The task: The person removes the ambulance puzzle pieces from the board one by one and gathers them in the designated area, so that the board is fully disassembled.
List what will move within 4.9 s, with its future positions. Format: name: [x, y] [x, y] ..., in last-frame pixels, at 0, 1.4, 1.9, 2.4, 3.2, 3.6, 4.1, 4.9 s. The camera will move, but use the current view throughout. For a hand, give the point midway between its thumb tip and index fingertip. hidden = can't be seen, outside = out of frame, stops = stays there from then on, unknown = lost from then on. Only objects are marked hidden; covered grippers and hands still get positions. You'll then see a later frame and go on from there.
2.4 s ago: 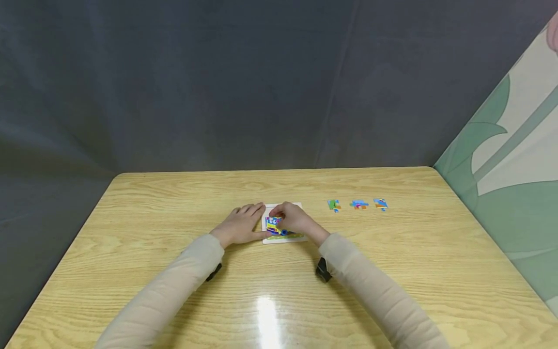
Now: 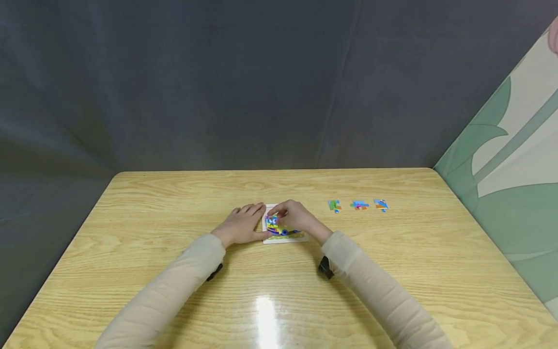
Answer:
puzzle piece with blue windshield eyes: [272, 221] [317, 213] [335, 218] [342, 221] stops
right hand: [279, 220] [328, 209] [347, 213] [353, 217] [353, 218] [354, 217] [345, 206] [305, 212]

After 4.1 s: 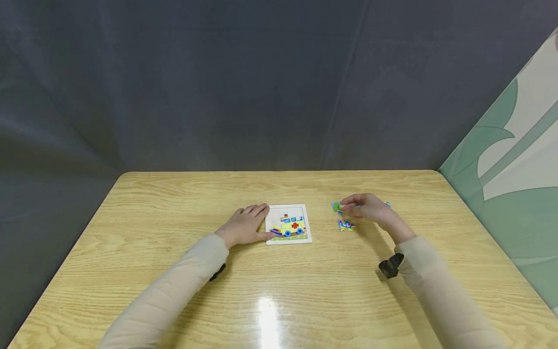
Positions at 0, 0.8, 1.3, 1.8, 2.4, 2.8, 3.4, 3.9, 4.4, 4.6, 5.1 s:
yellow puzzle piece with window and red siren: [286, 223] [286, 223] [286, 223] [286, 223] [287, 222] [286, 222] [286, 222] [287, 222] [299, 216] [309, 213] [337, 211]
right hand: [349, 208] [309, 213] [295, 220] [293, 224] [294, 224] [293, 223] [295, 217] [296, 217] [311, 211] [321, 208] [346, 207]

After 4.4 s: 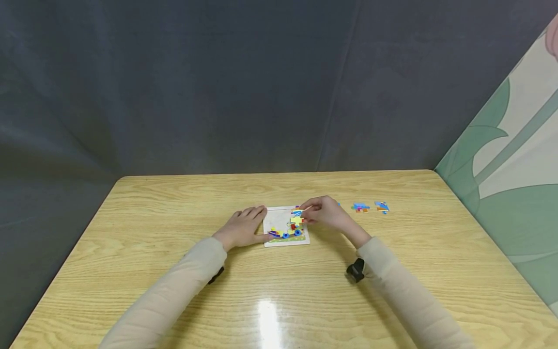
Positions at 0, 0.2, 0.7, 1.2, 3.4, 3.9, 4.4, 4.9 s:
yellow puzzle piece with window and red siren: [296, 217] [307, 214] [334, 212] [351, 218] [367, 225] stops
right hand: [308, 212] [318, 209] [343, 207] [361, 211] [374, 215] [343, 206] [315, 216] [305, 224]

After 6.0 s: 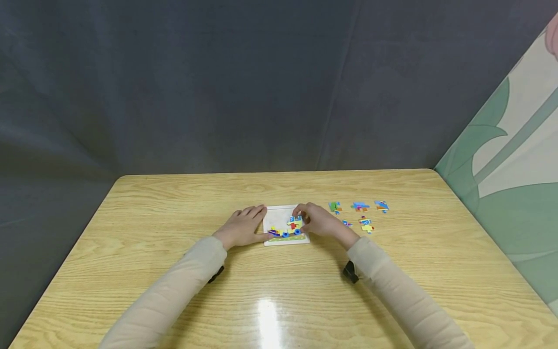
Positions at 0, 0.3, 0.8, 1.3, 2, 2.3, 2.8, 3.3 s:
puzzle piece with red cross: [296, 222] [295, 222] [295, 223] [294, 222] [303, 213] [324, 207] [353, 206] hidden
right hand: [303, 224] [303, 224] [303, 224] [301, 223] [313, 209] [333, 203] [365, 202] unknown

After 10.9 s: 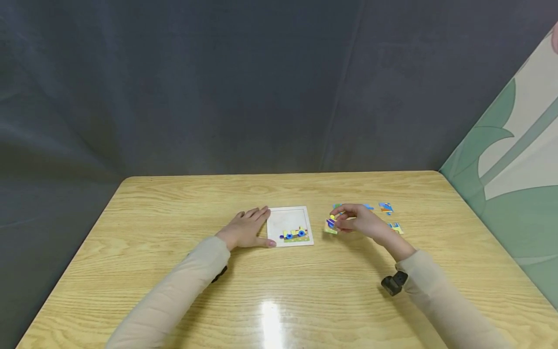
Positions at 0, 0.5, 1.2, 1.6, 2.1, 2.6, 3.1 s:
corner puzzle piece with purple bumper: hidden [347, 235] [353, 242] [353, 245] [354, 246] [354, 246] hidden

